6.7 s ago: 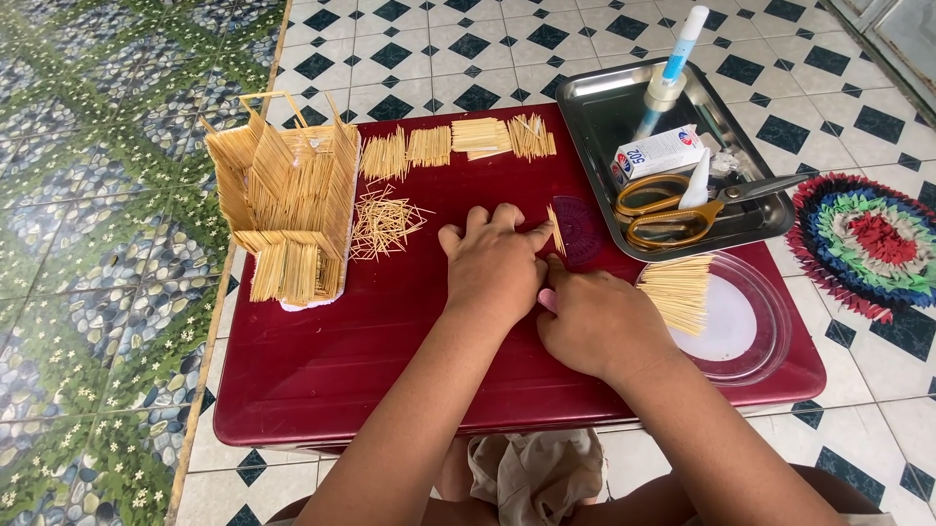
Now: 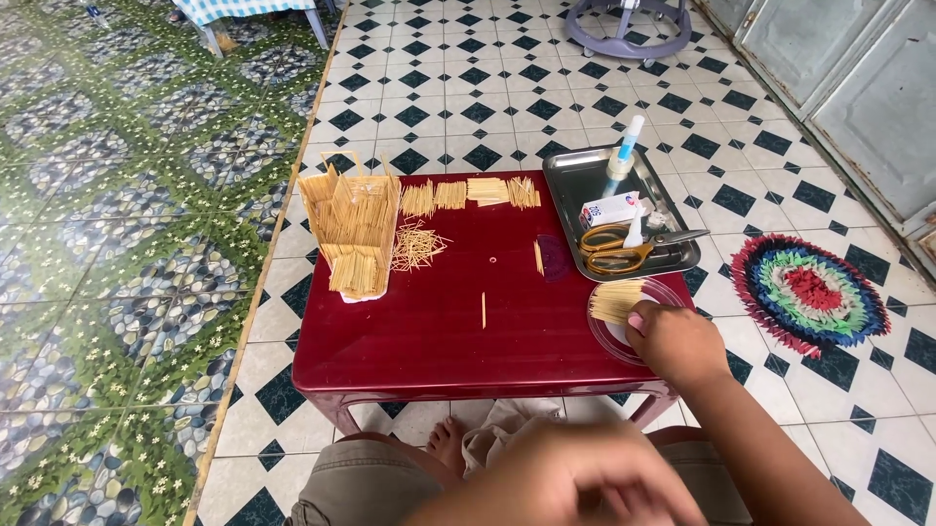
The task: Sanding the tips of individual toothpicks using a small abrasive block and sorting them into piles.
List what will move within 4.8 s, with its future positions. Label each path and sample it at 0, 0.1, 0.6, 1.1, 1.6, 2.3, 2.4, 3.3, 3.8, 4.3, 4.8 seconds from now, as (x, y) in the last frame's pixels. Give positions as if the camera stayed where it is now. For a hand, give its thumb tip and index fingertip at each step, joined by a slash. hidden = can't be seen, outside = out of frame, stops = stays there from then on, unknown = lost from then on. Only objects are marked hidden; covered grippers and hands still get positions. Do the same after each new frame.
pink abrasive block: hidden hidden (601, 333) (513, 300) (492, 307) (462, 328) (462, 324) (465, 327) (474, 312) (462, 336) (466, 324)
wooden toothpick: hidden hidden hidden (485, 297) (441, 307) (455, 324) (456, 331) (456, 345) (455, 344) (447, 340) (460, 345)
left hand: outside/(681, 518) (583, 378)/(598, 368) (438, 287)/(446, 280) (489, 318)/(491, 309) (442, 308)/(448, 302) (458, 336)/(457, 336) (458, 343)/(457, 340) (453, 351)/(459, 355) (454, 350)/(458, 353) (449, 341)/(455, 347) (459, 351)/(460, 354)
right hand: (636, 322)/(642, 323) (625, 319)/(631, 316) (604, 343)/(608, 328) (496, 309)/(489, 309) (495, 300)/(478, 302) (469, 327)/(469, 336) (470, 325)/(473, 336) (474, 327)/(475, 340) (480, 315)/(477, 325) (470, 336)/(465, 348) (475, 324)/(475, 340)

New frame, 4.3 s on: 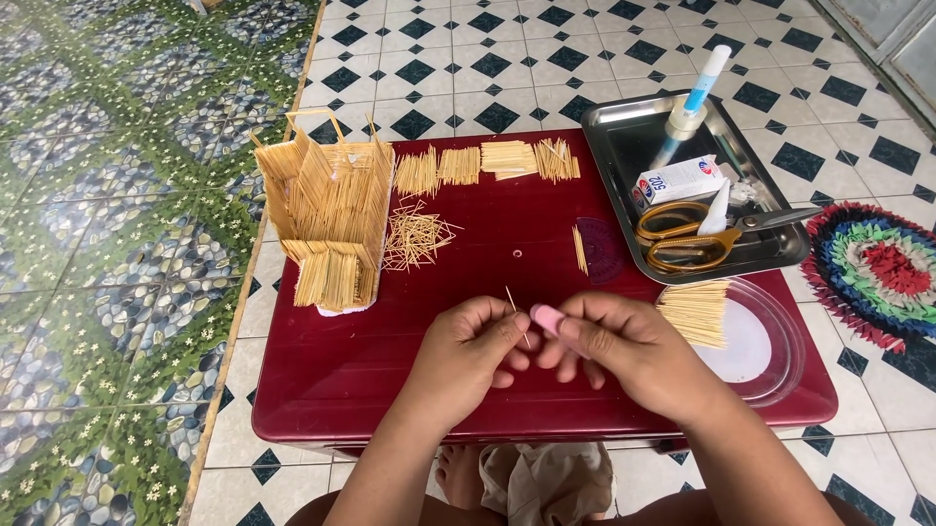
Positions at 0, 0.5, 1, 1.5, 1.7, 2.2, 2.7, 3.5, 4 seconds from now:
pink abrasive block: (550, 319) (559, 296) (566, 298) (560, 335) (572, 298) (587, 337) (577, 345) (581, 340) (592, 351)
wooden toothpick: (518, 317) (541, 332) (531, 337) (530, 344) (530, 342) (531, 323) (539, 335) (533, 333) (530, 329)
left hand: (522, 321)/(529, 330) (540, 344)/(538, 346) (528, 336)/(537, 345) (530, 343)/(541, 353) (527, 344)/(539, 353) (530, 324)/(539, 332) (543, 341)/(546, 345) (535, 336)/(541, 340) (529, 333)/(533, 338)
right hand: (568, 322)/(551, 341) (577, 300)/(570, 327) (586, 301)/(576, 323) (569, 333)/(558, 346) (583, 305)/(573, 313) (544, 393)/(552, 279) (547, 386)/(544, 300) (554, 380)/(556, 308) (555, 355)/(556, 328)

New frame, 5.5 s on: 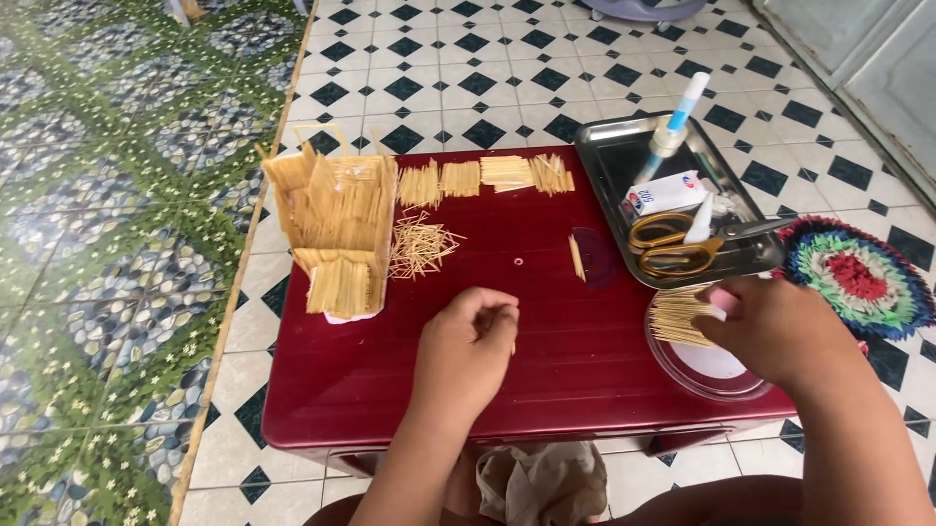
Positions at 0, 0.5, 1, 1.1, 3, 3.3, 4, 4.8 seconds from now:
pink abrasive block: (722, 300) (705, 319) (704, 314) (705, 314) (710, 288) (705, 290) (650, 305) (600, 332)
wooden toothpick: hidden hidden hidden hidden (661, 280) (658, 281) (601, 297) (530, 327)
left hand: (510, 318)/(519, 310) (484, 319)/(502, 301) (484, 308)/(503, 297) (484, 307)/(504, 297) unknown
right hand: (706, 329)/(720, 318) (697, 328)/(707, 329) (703, 327)/(709, 325) (704, 328)/(710, 325) (674, 298)/(666, 296) (672, 301)/(661, 297) (613, 317)/(604, 317) (610, 318)/(579, 329)

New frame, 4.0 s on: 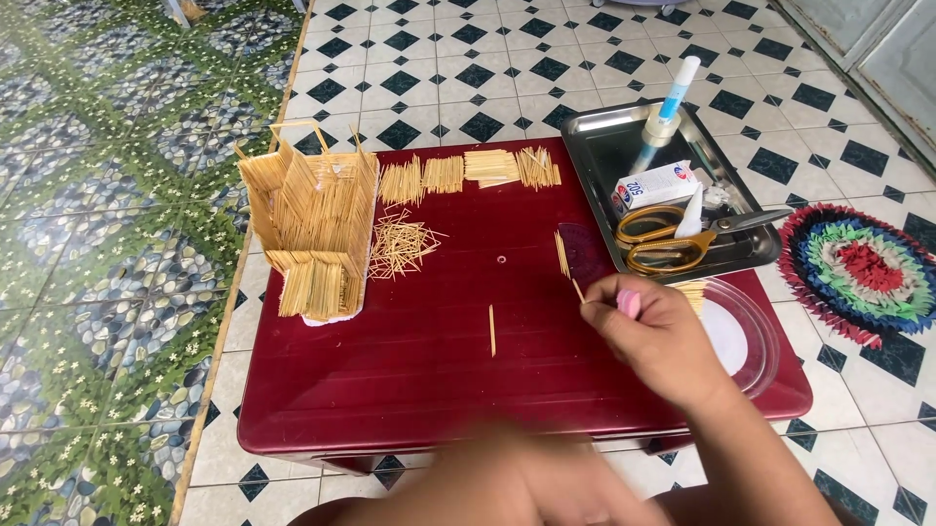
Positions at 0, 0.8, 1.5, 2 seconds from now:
pink abrasive block: (629, 302) (580, 329) (541, 334) (538, 324)
wooden toothpick: (581, 295) (511, 326) (534, 328) (527, 334)
left hand: outside (512, 322)/(517, 307) (535, 348)/(531, 346) (525, 354)/(530, 353)
right hand: (593, 314)/(584, 315) (589, 316)/(559, 327) (557, 335)/(547, 358) (556, 330)/(545, 350)

